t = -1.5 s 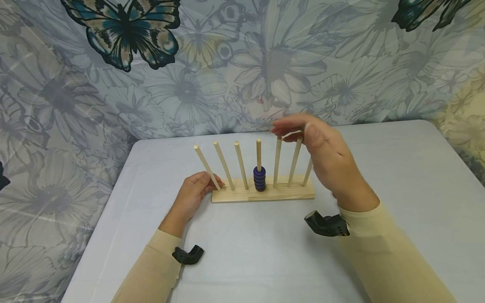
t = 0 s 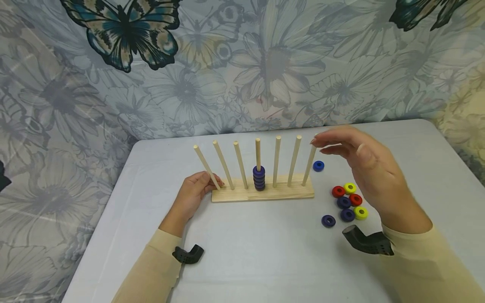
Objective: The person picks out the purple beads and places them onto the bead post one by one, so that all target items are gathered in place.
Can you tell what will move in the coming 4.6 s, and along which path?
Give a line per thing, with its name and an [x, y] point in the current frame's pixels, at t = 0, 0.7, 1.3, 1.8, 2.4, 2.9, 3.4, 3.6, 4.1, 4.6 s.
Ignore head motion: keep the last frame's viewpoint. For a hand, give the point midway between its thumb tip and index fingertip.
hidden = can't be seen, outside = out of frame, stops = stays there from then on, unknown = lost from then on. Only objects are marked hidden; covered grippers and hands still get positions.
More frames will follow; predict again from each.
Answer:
right hand: [343, 142] [352, 158] [354, 179] [353, 192] [350, 200] [347, 203] [345, 202] stops

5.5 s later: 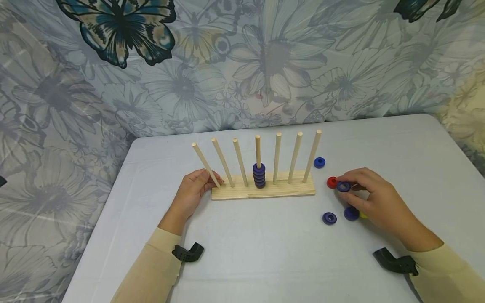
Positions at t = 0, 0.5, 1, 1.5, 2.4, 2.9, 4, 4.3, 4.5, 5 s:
purple bead: [343, 187] [342, 187] [340, 186] [339, 188] [337, 193] [332, 196] [288, 159] [279, 148] [272, 144] [264, 137]
right hand: [346, 190] [346, 190] [345, 189] [344, 191] [340, 196] [337, 199] [292, 160] [282, 149] [276, 146] [269, 139]

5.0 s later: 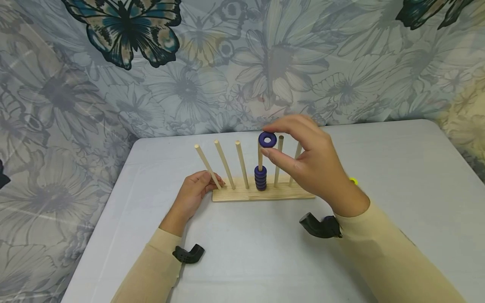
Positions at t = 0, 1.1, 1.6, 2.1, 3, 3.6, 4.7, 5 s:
purple bead: [268, 140] [261, 138] [261, 138] [261, 165] stops
right hand: [271, 141] [265, 141] [265, 141] [265, 142] [274, 138] [302, 124] [324, 124] [324, 133]

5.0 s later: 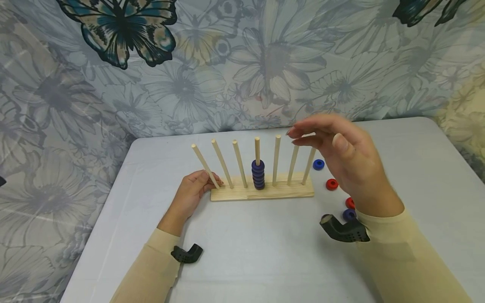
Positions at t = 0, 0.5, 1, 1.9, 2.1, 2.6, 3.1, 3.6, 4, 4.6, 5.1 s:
purple bead: [327, 218] [327, 218] [327, 218] [327, 218] [327, 218] [327, 218] [327, 220] [329, 215] [328, 207] [329, 204] [331, 198]
right hand: [320, 132] [331, 139] [338, 148] [347, 172] [345, 179] [344, 192] [333, 211] [332, 213] [333, 208] [332, 206] [334, 200]

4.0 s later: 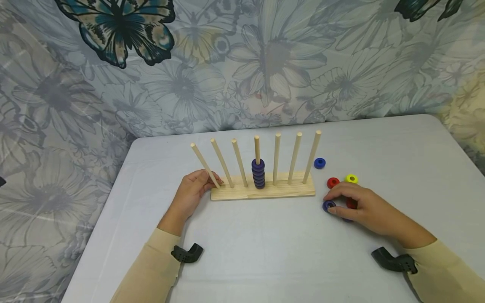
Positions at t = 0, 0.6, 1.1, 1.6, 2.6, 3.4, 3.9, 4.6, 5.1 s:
purple bead: [329, 206] [330, 203] [331, 197] [333, 193] [329, 194] [334, 186] [321, 173] [300, 157] [281, 151]
right hand: [334, 207] [333, 205] [336, 199] [337, 196] [332, 197] [341, 190] [328, 176] [306, 159] [286, 153]

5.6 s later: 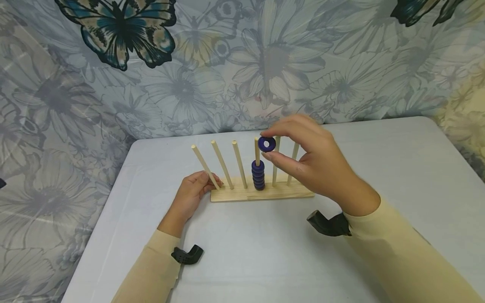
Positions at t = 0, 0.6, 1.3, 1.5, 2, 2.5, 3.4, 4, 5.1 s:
purple bead: [267, 144] [258, 140] [257, 138] [257, 138] [258, 160] stops
right hand: [271, 147] [263, 143] [261, 141] [261, 141] [261, 141] [265, 142] [283, 141] [310, 150] [360, 159]

